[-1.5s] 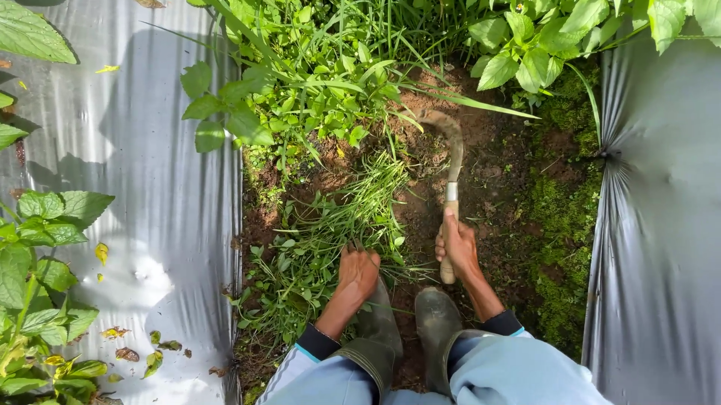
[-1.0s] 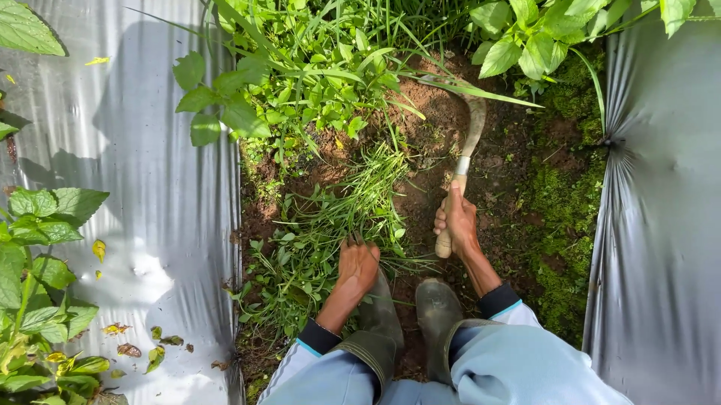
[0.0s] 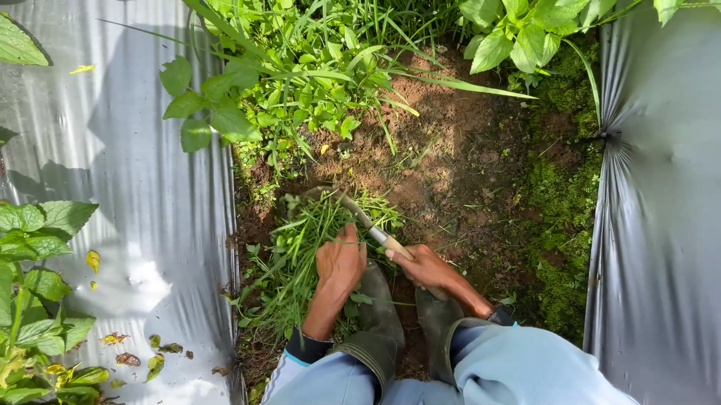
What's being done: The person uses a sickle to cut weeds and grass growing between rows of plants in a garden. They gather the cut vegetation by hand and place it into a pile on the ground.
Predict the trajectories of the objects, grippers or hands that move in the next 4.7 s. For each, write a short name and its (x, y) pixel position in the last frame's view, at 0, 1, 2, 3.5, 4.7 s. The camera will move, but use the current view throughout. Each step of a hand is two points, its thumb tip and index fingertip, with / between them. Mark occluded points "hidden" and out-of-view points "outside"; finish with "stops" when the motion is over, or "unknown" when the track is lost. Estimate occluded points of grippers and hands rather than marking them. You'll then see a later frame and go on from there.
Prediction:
sickle with wooden handle: (377, 234) (455, 158) (456, 150) (441, 155) (421, 138)
bunch of cut weeds and grass: (313, 253) (327, 246) stops
left hand: (362, 244)/(349, 225) (342, 241)/(320, 212) (351, 251)/(330, 226) (353, 255)/(334, 232) (353, 256)/(338, 235)
right hand: (395, 250)/(407, 265) (425, 193)/(428, 200) (429, 195)/(431, 198) (414, 202)/(415, 205) (411, 183)/(413, 186)

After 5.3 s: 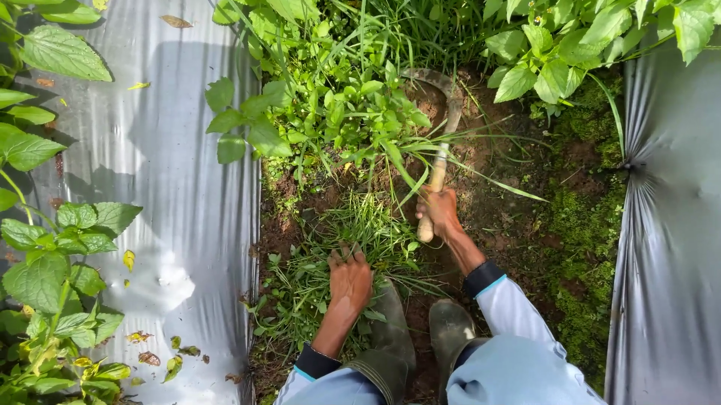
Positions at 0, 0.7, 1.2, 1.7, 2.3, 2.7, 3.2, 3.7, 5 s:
sickle with wooden handle: (444, 147) (443, 154) (420, 172) (437, 163) (416, 193) (400, 246) (431, 216) (436, 203) (406, 234)
left hand: (368, 275)/(351, 250) (365, 272)/(350, 250) (361, 270)/(351, 250) (362, 271)/(351, 250) (369, 266)/(360, 240) (389, 241)/(394, 213) (342, 230)/(342, 229) (372, 262)/(376, 244) (318, 262)/(312, 272)
right hand: (419, 195)/(422, 194) (418, 202)/(420, 205) (415, 216)/(418, 216) (418, 212)/(421, 212) (417, 240)/(419, 239) (415, 287)/(418, 283) (438, 242)/(438, 262) (434, 228)/(437, 251) (416, 263)/(425, 277)

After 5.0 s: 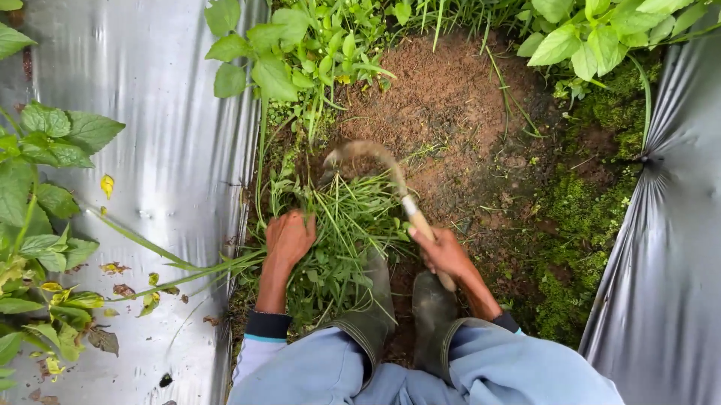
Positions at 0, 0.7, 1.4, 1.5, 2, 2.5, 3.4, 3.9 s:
sickle with wooden handle: (408, 202) (432, 163) (395, 180) (411, 161) (434, 173) (435, 173) (445, 174) (443, 175)
left hand: (313, 220)/(306, 229) (327, 222)/(304, 203) (315, 198)/(304, 183) (302, 189)/(292, 177) (294, 176)/(300, 177) (295, 122)/(301, 112) (330, 144)/(328, 151) (306, 143)/(306, 129)
right hand: (414, 233)/(421, 248) (423, 191)/(427, 211) (405, 209)/(410, 221) (403, 197)/(407, 211) (428, 203)/(433, 221) (428, 203)/(434, 221) stops

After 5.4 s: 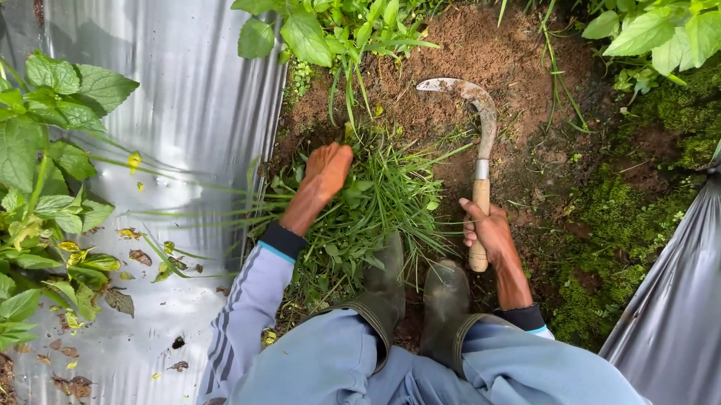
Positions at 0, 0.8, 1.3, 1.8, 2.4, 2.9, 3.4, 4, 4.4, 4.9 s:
sickle with wooden handle: (482, 166) (412, 210) (499, 172) (517, 195) (477, 198) (485, 171) (446, 227) (418, 274) (456, 297) (401, 273)
bunch of cut weeds and grass: (358, 205) (345, 215) (344, 209) (347, 200) (347, 200) (347, 200) (347, 200) (353, 212) (357, 204) (362, 212)
left hand: (340, 166)/(340, 175) (330, 194)/(343, 184) (355, 216)/(344, 167) (407, 232)/(404, 170) (402, 228)/(404, 188) (385, 230)/(372, 190) (316, 289)/(294, 265) (297, 276)/(311, 264) (312, 275)/(319, 268) (326, 297)/(335, 281)
right hand: (462, 201)/(469, 217) (426, 254)/(429, 250) (472, 219)/(474, 225) (476, 237)/(478, 244) (465, 245)/(466, 249) (460, 214)/(481, 218) (437, 258)/(449, 266) (419, 307)/(430, 313) (436, 322)/(444, 328) (402, 307)/(412, 302)

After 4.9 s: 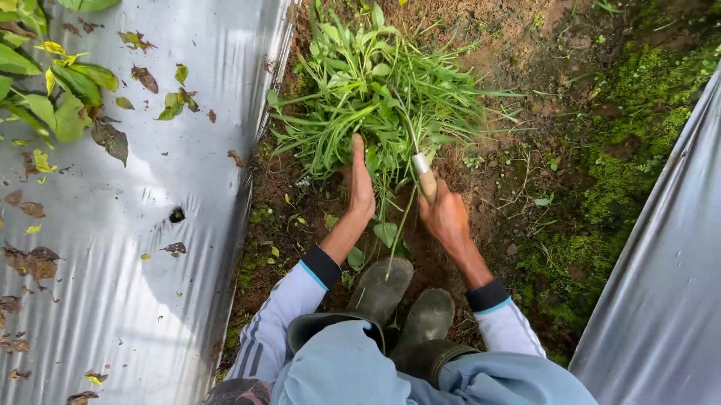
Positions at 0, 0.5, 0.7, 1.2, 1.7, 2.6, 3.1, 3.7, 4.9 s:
sickle with wooden handle: (420, 162) (465, 173) (502, 113) (438, 182) (469, 173) (534, 181) (519, 180) (467, 227) (677, 321)
bunch of cut weeds and grass: (377, 101) (385, 114) (381, 122) (386, 133) (402, 135) (401, 143) (406, 139) (432, 155) (528, 126)
left hand: (357, 138)/(357, 151) (350, 128)/(323, 158) (354, 134)/(321, 167) (354, 155)/(326, 170) (366, 155)/(348, 161) (371, 147)/(333, 158) (373, 154)/(346, 160) (397, 168)/(392, 157) (482, 127)/(462, 210)
right hand: (422, 199)/(431, 195) (444, 204)/(448, 209) (478, 147)/(476, 155) (433, 208)/(437, 210) (452, 213)/(455, 214) (493, 202)/(488, 206) (484, 208)/(483, 213) (453, 243)/(455, 254) (689, 293)/(601, 362)

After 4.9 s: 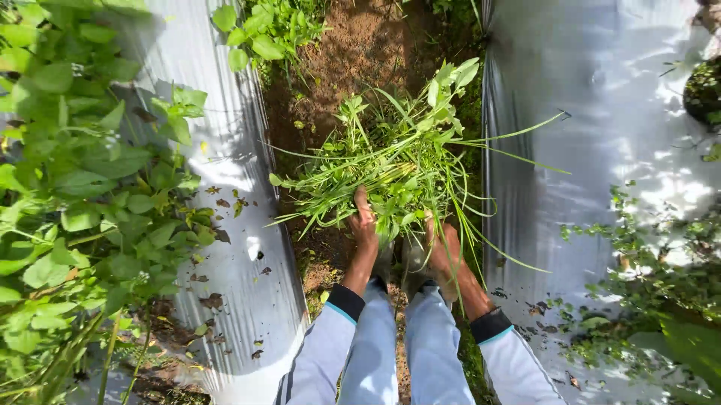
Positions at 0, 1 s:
sickle with wooden handle: (431, 228) outside
bunch of cut weeds and grass: (389, 169) outside
left hand: (361, 194)/(377, 211) outside
right hand: (425, 222)/(422, 247) outside

